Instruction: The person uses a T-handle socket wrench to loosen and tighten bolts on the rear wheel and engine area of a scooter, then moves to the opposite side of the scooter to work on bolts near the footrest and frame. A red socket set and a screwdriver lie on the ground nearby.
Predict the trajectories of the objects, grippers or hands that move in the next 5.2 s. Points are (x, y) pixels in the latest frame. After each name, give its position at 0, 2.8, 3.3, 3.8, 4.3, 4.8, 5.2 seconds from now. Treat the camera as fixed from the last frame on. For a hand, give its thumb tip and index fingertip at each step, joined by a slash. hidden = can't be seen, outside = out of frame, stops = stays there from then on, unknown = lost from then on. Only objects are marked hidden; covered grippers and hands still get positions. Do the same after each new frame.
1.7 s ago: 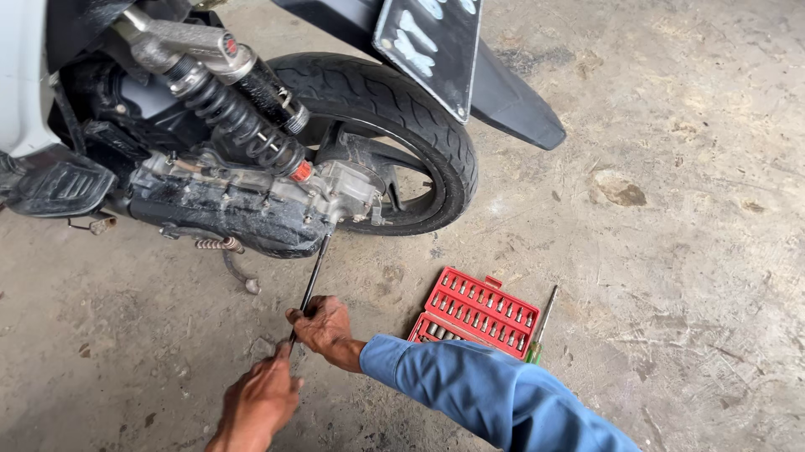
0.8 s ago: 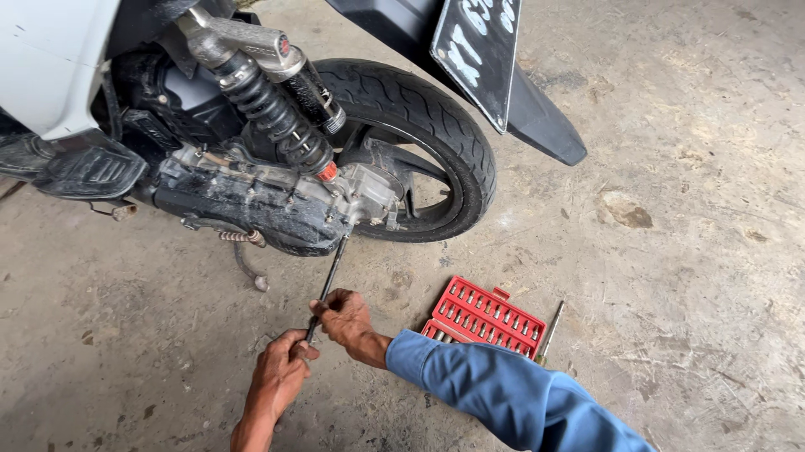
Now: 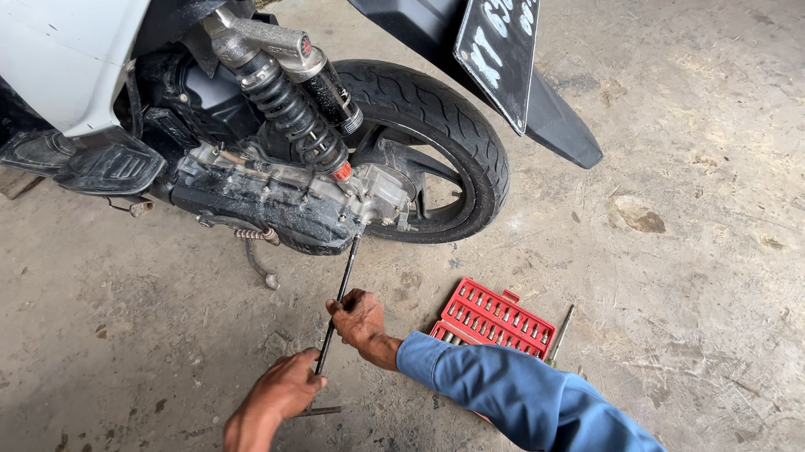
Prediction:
T-handle socket wrench: (331, 329) (334, 368) stops
green-handled screwdriver: (556, 349) (460, 246) (446, 255) (443, 260) (443, 259) (461, 260) (437, 259)
right hand: (330, 301)/(339, 313) (469, 264)/(470, 257) (448, 270)/(455, 265) (439, 273)/(449, 270) (443, 269)/(451, 268) (465, 275)/(474, 277) (439, 262)/(435, 283)

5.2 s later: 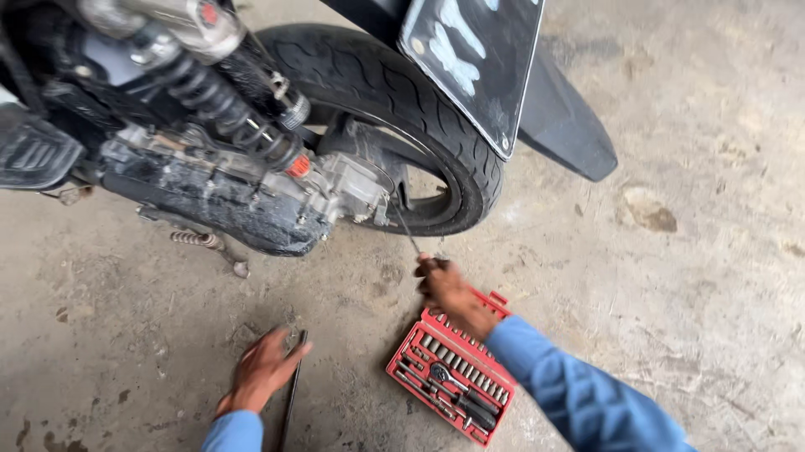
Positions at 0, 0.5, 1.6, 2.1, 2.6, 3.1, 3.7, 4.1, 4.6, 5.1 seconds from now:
green-handled screwdriver: (420, 255) (382, 232) (376, 236) (377, 241) (373, 255) (413, 259) (443, 254) (450, 237) (430, 253) (427, 250)
left hand: (311, 341)/(285, 326) (356, 255)/(364, 262) (366, 241)/(369, 256) (362, 240)/(367, 263) (357, 251)/(365, 276) (393, 283)/(392, 299) (405, 297)/(398, 306) (403, 302)/(396, 310) (408, 305)/(400, 313) (405, 299)/(401, 315)
right hand: (424, 255)/(419, 276) (382, 209)/(364, 241) (377, 230)/(365, 248) (375, 236)/(365, 251) (370, 255)/(357, 268) (409, 259)/(406, 269) (446, 262)/(449, 257) (452, 245)/(455, 236) (427, 248)/(436, 256) (423, 246)/(436, 255)

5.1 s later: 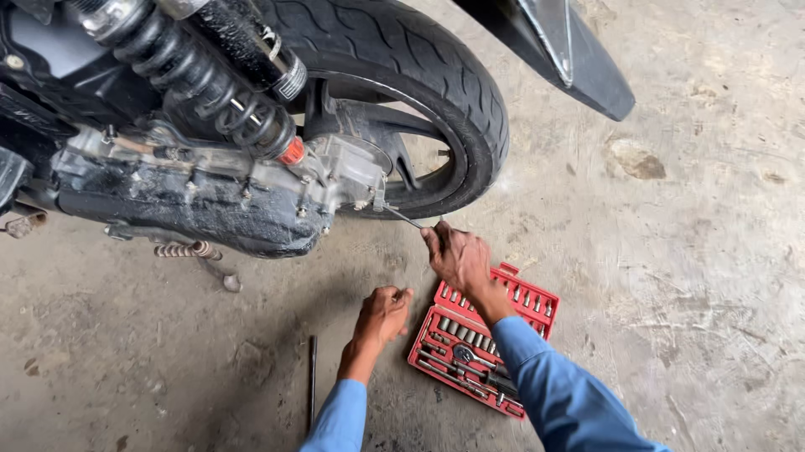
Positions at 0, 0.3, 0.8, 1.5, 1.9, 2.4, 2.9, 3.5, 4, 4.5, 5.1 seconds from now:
green-handled screwdriver: (428, 231) (426, 235) (422, 237) (417, 240) stops
left hand: (412, 286)/(408, 303) (412, 277)/(414, 297) (420, 242)/(432, 250) (433, 242)/(438, 239) (432, 246)/(437, 243) (432, 249)/(441, 249) (434, 249)/(441, 252) (431, 247)/(443, 253) (433, 247)/(441, 255) (432, 249)/(441, 254) (429, 249)/(438, 248)
right hand: (424, 227)/(437, 236) (424, 232)/(436, 242) (430, 228)/(435, 225) (385, 205)/(385, 217) (379, 207)/(380, 218) (379, 203)/(382, 229) (377, 204)/(381, 229) (380, 202)/(380, 229) (380, 200)/(378, 225) (380, 202)/(379, 226) (387, 202)/(379, 217)

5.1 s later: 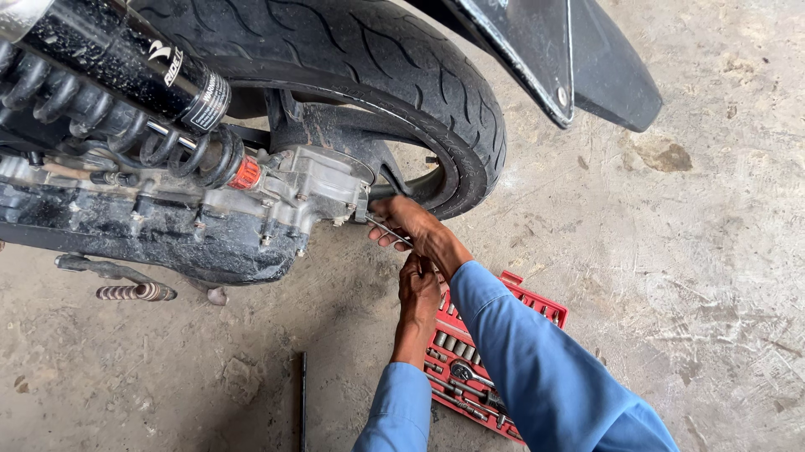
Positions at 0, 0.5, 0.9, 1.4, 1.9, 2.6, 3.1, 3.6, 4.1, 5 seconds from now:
green-handled screwdriver: (409, 245) (410, 246) (409, 245) (409, 245) (410, 245) (410, 244) (411, 246) (426, 239) (368, 315) (372, 353)
left hand: (427, 252)/(436, 250) (427, 252)/(437, 254) (428, 252)/(438, 251) (427, 250)/(439, 250) (426, 253)/(434, 248) (428, 251)/(438, 254) (430, 251)/(434, 241) (462, 266)/(467, 267) (377, 317)/(368, 325) (375, 365)/(366, 364)
right hand: (379, 203)/(371, 219) (370, 209)/(372, 227) (374, 205)/(369, 229) (373, 206)/(371, 227) (372, 208)/(370, 226) (368, 209)/(371, 226) (374, 208)/(374, 224) (419, 229)/(411, 236) (447, 206)/(492, 162) (378, 217)/(389, 204)

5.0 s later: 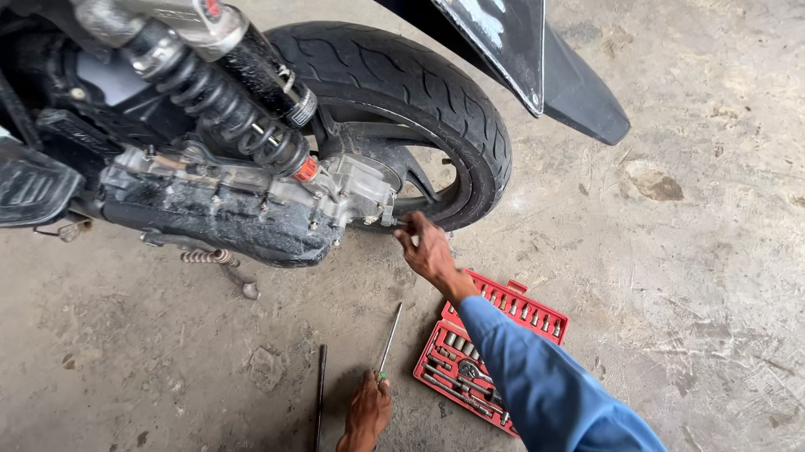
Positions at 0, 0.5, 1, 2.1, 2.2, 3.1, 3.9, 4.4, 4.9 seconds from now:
scooter rear wheel: (380, 136) (380, 136) (380, 136) (391, 146) (394, 144) (388, 143) (382, 140) stops
left hand: (386, 373)/(377, 373) (388, 373)/(379, 369) (390, 376)/(380, 377) (248, 261)/(231, 266) (235, 263)/(213, 272) (239, 260)/(209, 255) (235, 259)/(211, 253) (229, 261)/(204, 256) (233, 267)/(204, 263)
right hand: (398, 230)/(408, 219) (395, 226)/(402, 228) (395, 232)/(409, 222) (462, 201)/(483, 172) (468, 189)/(507, 150) (445, 222)/(474, 201) (473, 175)/(521, 152) (393, 226)/(399, 217) (394, 230)/(395, 220)

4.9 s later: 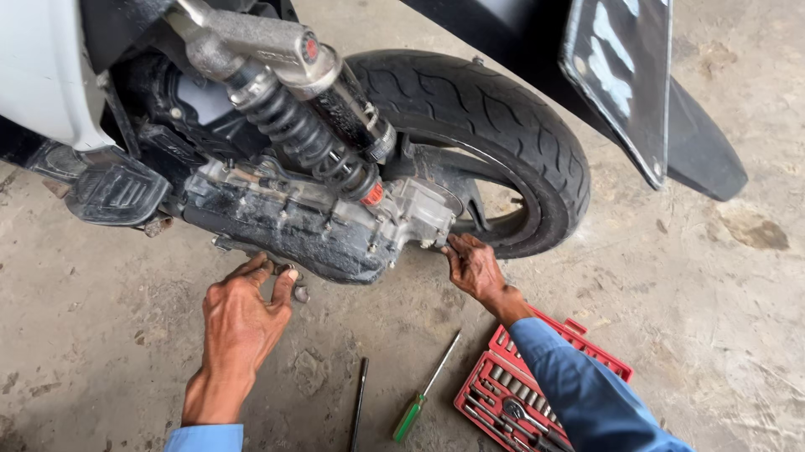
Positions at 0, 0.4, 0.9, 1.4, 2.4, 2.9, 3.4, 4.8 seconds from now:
green-handled screwdriver: (426, 387) (426, 387) (426, 387) (426, 387) (432, 307) (469, 293) (482, 279) (436, 304)
left hand: (291, 275)/(265, 268) (288, 268)/(265, 262) (291, 261)/(270, 256) (293, 262)/(274, 255) (415, 319)/(401, 318) (458, 323)/(459, 333) (464, 326)/(463, 330) (421, 307)/(436, 334)
right hand: (446, 248)/(448, 239) (450, 249)/(456, 236) (453, 248)/(462, 242) (422, 374)/(434, 365) (424, 287)/(421, 300) (464, 285)/(460, 296) (478, 276)/(468, 283) (428, 284)/(416, 294)

